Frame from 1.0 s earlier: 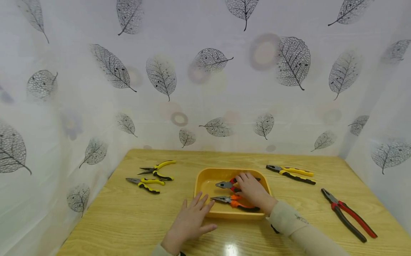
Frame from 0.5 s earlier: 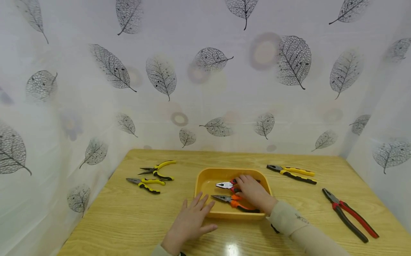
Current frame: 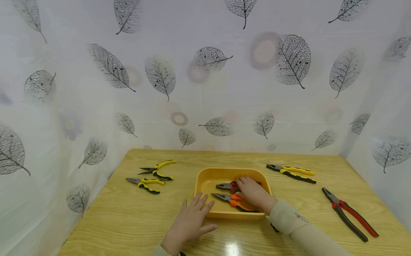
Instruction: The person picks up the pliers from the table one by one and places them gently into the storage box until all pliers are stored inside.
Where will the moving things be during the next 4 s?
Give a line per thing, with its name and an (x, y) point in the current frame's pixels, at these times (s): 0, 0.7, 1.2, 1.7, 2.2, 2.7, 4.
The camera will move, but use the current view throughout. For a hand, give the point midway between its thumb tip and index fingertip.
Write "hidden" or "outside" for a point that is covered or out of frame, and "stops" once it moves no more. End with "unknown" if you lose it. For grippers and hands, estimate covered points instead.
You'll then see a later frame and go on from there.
right hand: (235, 187) (234, 188) (234, 189) (234, 188) (234, 188) (234, 186) (254, 183)

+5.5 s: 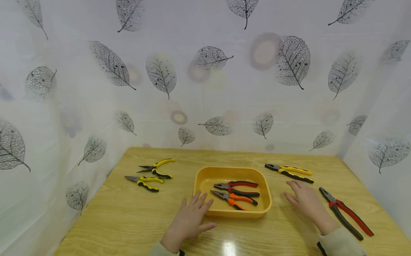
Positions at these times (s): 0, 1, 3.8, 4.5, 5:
large red and black pliers: (344, 210) (344, 210) hidden (309, 201) (304, 200)
right hand: (285, 189) (308, 191) unknown

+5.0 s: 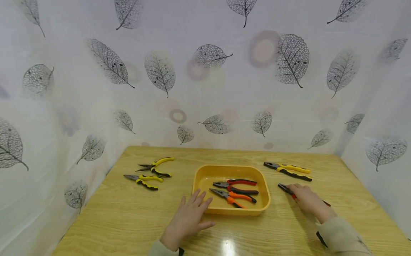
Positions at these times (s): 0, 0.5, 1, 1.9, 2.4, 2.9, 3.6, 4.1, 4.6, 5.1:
large red and black pliers: (302, 198) (303, 198) (303, 198) (304, 197) (304, 198) (305, 198) (302, 194) (301, 191) (300, 189) (299, 187)
right hand: (290, 194) (290, 194) (292, 195) (297, 198) (299, 200) (299, 201) (297, 195) (296, 193) (296, 190) (295, 189)

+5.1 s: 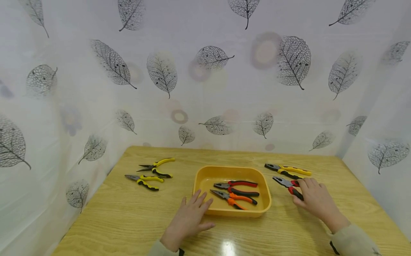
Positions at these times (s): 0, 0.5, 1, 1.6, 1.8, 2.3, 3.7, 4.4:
large red and black pliers: (301, 189) (295, 188) (286, 189) (274, 187) (268, 187) (257, 187) (242, 192) (241, 195)
right hand: (296, 191) (291, 190) (281, 189) (269, 188) (264, 188) (251, 188) (237, 191) (236, 194)

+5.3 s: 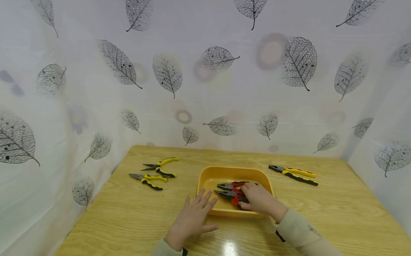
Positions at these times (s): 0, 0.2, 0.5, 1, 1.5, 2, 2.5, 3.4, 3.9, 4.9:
right hand: (240, 198) (240, 198) (240, 198) (240, 199) (240, 200) (239, 199) (239, 200) (239, 195) (240, 190) (242, 187)

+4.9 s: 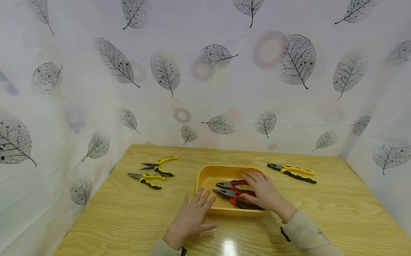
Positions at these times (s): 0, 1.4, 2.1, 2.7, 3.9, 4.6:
right hand: (241, 186) (261, 176) (272, 167) (281, 174) (282, 182) (283, 179)

